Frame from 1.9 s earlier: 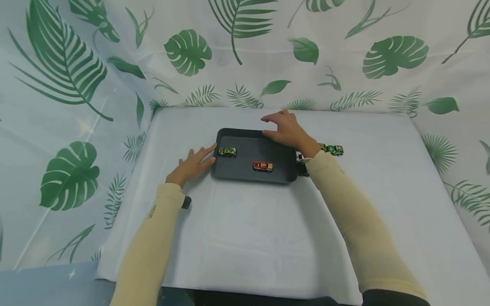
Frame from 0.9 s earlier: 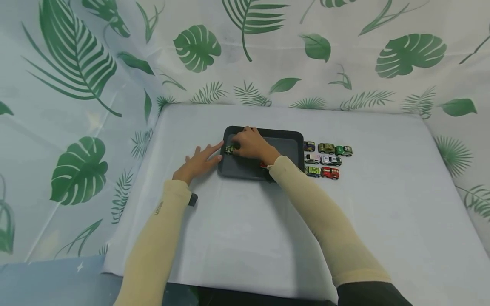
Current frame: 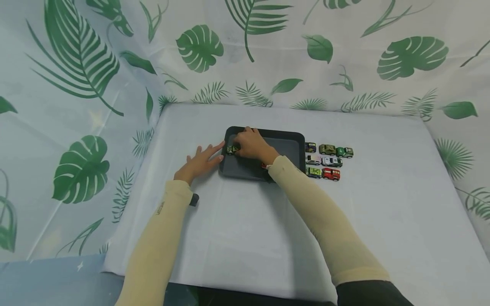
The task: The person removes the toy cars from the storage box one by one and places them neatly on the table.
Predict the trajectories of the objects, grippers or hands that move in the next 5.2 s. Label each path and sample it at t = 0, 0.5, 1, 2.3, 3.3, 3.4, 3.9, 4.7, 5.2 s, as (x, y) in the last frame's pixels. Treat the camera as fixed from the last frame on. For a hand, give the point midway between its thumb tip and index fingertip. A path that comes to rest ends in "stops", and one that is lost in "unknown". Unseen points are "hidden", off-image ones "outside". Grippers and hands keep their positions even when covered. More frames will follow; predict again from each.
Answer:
green camouflage toy car: (234, 149) (239, 147) (260, 140) (340, 146) (360, 163) stops
right hand: (243, 150) (248, 147) (268, 142) (347, 148) (366, 164) (366, 165) (363, 165) (366, 159) (355, 146)

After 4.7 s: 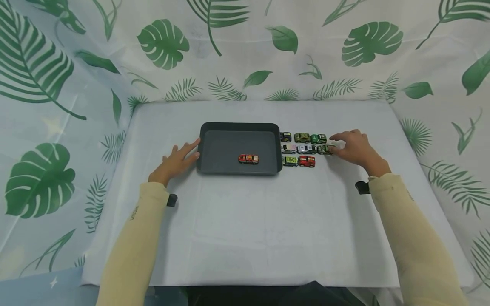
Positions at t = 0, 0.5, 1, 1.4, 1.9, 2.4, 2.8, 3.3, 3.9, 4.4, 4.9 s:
orange-red toy car: (248, 158) (248, 158) (248, 158) (248, 158) (248, 158) (248, 158) (247, 158) (248, 157) (254, 150) (269, 142) (291, 137)
right hand: (337, 145) (325, 133) (292, 129) (271, 133) (256, 141) (252, 153) (255, 160) (255, 159) (263, 153) (278, 145) (300, 142)

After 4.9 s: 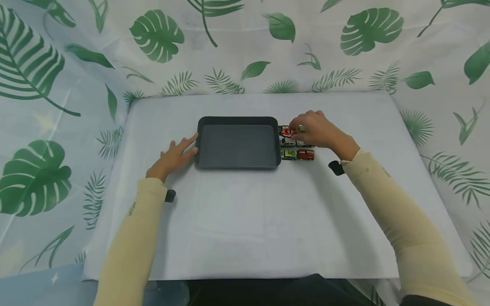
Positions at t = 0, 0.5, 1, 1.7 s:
orange-red toy car: (289, 131) (308, 132) (324, 138) (327, 150)
right hand: (298, 136) (317, 135) (333, 141) (337, 153)

